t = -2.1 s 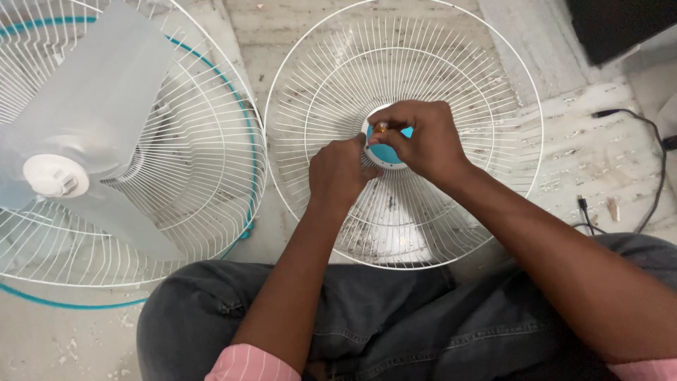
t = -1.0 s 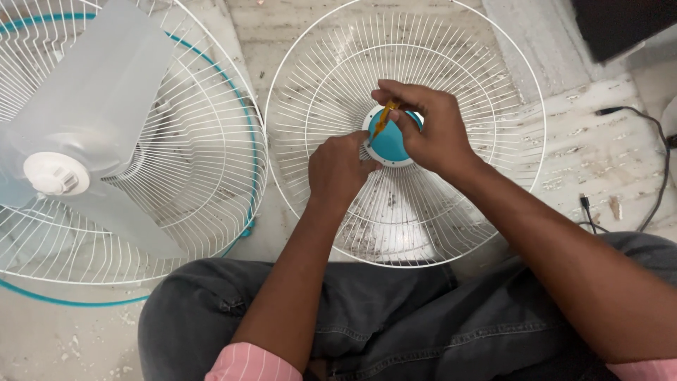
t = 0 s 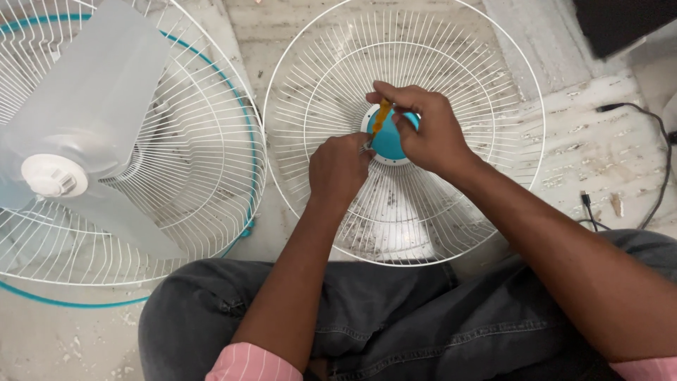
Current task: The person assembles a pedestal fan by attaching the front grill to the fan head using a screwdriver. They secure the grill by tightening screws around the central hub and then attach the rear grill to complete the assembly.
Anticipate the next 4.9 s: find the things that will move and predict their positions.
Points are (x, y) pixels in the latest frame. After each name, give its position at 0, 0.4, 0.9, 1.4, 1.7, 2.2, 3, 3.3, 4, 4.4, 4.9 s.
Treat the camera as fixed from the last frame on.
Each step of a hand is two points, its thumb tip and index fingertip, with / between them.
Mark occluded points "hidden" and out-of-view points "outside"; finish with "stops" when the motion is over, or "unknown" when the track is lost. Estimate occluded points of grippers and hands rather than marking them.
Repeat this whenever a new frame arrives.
white wire front fan grill: (397, 132) (398, 133) (398, 131) (398, 131) (398, 131) (404, 133) (394, 126) (389, 119) (384, 128) (388, 133) (388, 133)
round blue hub cap: (392, 134) (392, 134) (392, 134) (392, 134) (392, 134) (392, 134) (392, 134) (392, 134) (492, 111) outside (441, 105)
yellow-handled screwdriver: (379, 122) (382, 125) (417, 91) (466, 60) (532, 64) (544, 72) (577, 116) (565, 105) (542, 82) outside (507, 125)
left hand: (373, 154)/(371, 138) (373, 151)/(371, 146) (375, 146)/(367, 148) (368, 118)/(369, 123) (359, 117)/(362, 128) (362, 123)/(376, 129) (408, 172)/(397, 156) (404, 168)/(393, 148) (396, 174)/(382, 167) (398, 150)/(393, 137) (305, 105)/(369, 105)
right hand: (394, 117)/(372, 83) (383, 117)/(375, 93) (423, 68)/(423, 47) (456, 69)/(455, 41) (505, 81)/(530, 52) (524, 92)/(542, 78) (557, 40)/(537, 70) (468, 115)/(470, 114) (516, 102)/(534, 104) (635, 14)/(645, 11) (475, 93)/(469, 96)

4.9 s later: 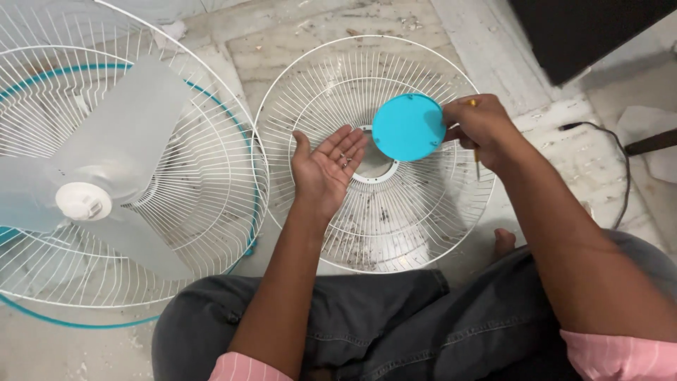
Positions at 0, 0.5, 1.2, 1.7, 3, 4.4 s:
round blue hub cap: (408, 127) (402, 160) (400, 167) (415, 149) (510, 129) (391, 160)
yellow-handled screwdriver: (475, 143) (460, 179) (456, 183) (467, 176) hidden hidden
bunch of small metal screws: (344, 160) (327, 160) (326, 166) hidden hidden hidden
left hand: (292, 130)/(351, 129) (266, 141)/(325, 128) (276, 140)/(328, 135) (331, 135)/(345, 143) (376, 195)/(374, 186) (353, 172)/(325, 148)
right hand: (444, 116)/(440, 118) (430, 138)/(425, 139) (423, 146)/(420, 145) (438, 131)/(433, 129) (548, 123)/(545, 129) (397, 192)/(375, 166)

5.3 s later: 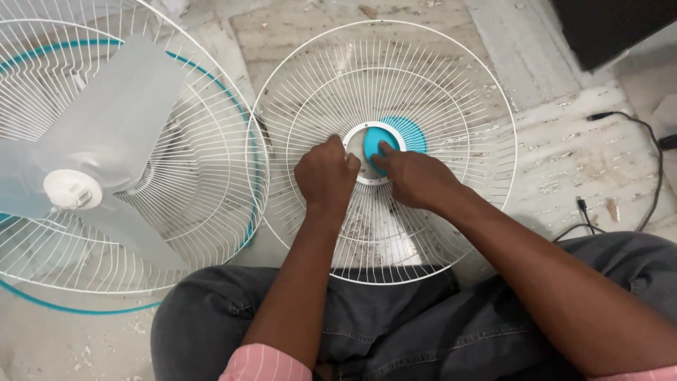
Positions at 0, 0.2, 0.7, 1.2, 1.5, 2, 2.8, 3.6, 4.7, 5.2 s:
round blue hub cap: (395, 145) (395, 146) (394, 146) (383, 146) stops
yellow-handled screwdriver: hidden hidden hidden hidden hidden hidden hidden hidden (395, 145) (398, 117)
left hand: (350, 156)/(338, 156) (349, 159)/(333, 166) (356, 158)/(335, 174) (356, 153)/(343, 171) (362, 156)/(342, 167) (360, 158)/(342, 168) (358, 155)/(342, 168) (342, 135)/(351, 144) (347, 124)/(372, 128) (351, 154)/(336, 131)
right hand: (406, 186)/(375, 156) (401, 185)/(376, 154) (406, 183)/(372, 154) (403, 186)/(366, 164) (406, 182)/(372, 157) (408, 186)/(373, 159) (409, 185)/(374, 161) (407, 160)/(378, 136) (372, 152)/(374, 146) (385, 122)/(385, 122)

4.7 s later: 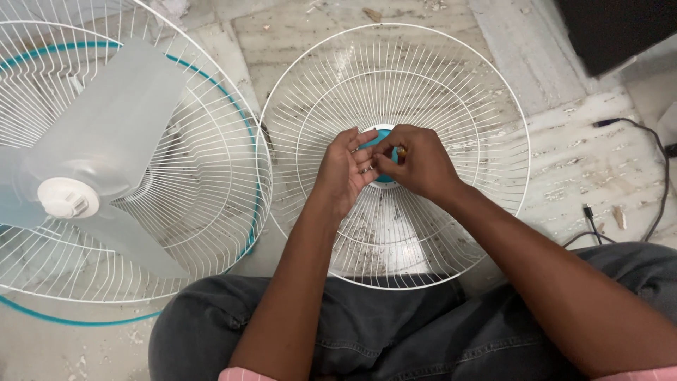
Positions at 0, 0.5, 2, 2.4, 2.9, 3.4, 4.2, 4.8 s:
yellow-handled screwdriver: (401, 152) (404, 123) (389, 106) (392, 109) (376, 140) (389, 114) (393, 106) (398, 104)
small metal screw: hidden hidden (370, 126) (367, 158) (369, 142) (371, 127) stops
left hand: (352, 130)/(377, 134) (356, 161)/(340, 137) (362, 167)/(339, 141) stops
right hand: (377, 159)/(380, 153) (391, 128)/(390, 128) (384, 121)/(377, 124) (379, 131)/(379, 126) (372, 158)/(373, 154) (377, 126)/(376, 125) (374, 126)/(376, 121) (379, 124)/(381, 118)

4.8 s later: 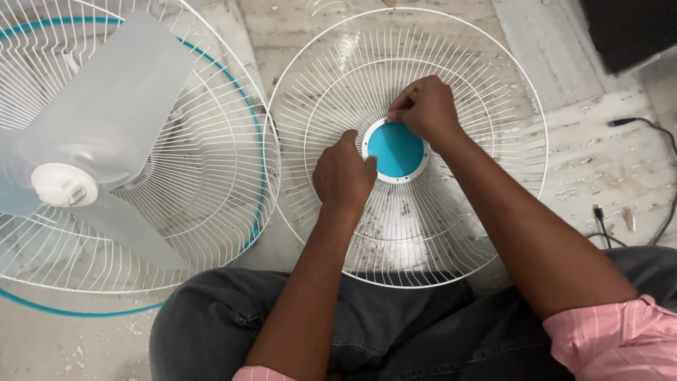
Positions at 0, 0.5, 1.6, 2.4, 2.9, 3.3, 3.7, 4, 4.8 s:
yellow-handled screwdriver: (414, 95) (428, 105) (413, 168) (413, 184) stops
left hand: (374, 161)/(352, 135) (365, 138)/(368, 137) (358, 162)/(376, 155) (370, 183)/(374, 170) (380, 186)/(375, 173) (379, 184)/(379, 173) stops
right hand: (392, 116)/(395, 110) (397, 109)/(400, 108) (418, 180)/(409, 171) (442, 193)/(395, 169) stops

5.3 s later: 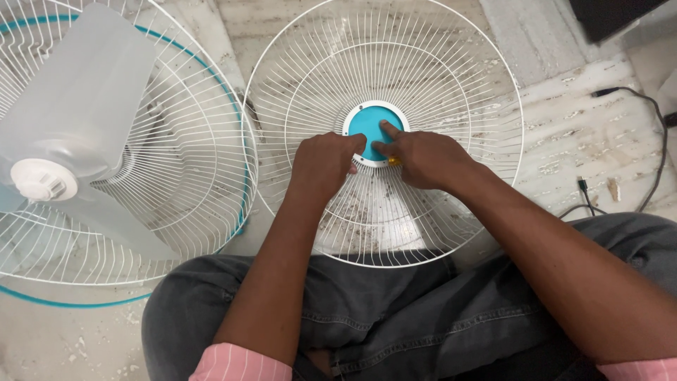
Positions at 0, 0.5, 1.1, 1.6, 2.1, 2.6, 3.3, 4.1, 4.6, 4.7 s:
round blue hub cap: (376, 133) (375, 133) (377, 134) (375, 134) (376, 135) (376, 135) (377, 135) (367, 121) stops
yellow-handled screwdriver: (392, 161) (393, 161) (394, 163) (388, 158) (390, 164) (391, 163) (391, 163) (377, 139) (371, 145) (371, 144)
left hand: (356, 158)/(357, 151) (354, 156)/(356, 151) (353, 162)/(357, 149) (357, 174)/(358, 155) (356, 166)/(356, 155) (357, 165)/(356, 155) (358, 166)/(359, 155) (323, 100)/(361, 123) stops
right hand: (417, 167)/(375, 150) (418, 167)/(376, 149) (419, 169)/(377, 150) (413, 167)/(373, 144) (413, 169)/(370, 148) (415, 170)/(372, 150) (414, 169)/(373, 150) (356, 148)/(356, 140) (356, 153)/(357, 143) (357, 154)/(357, 144)

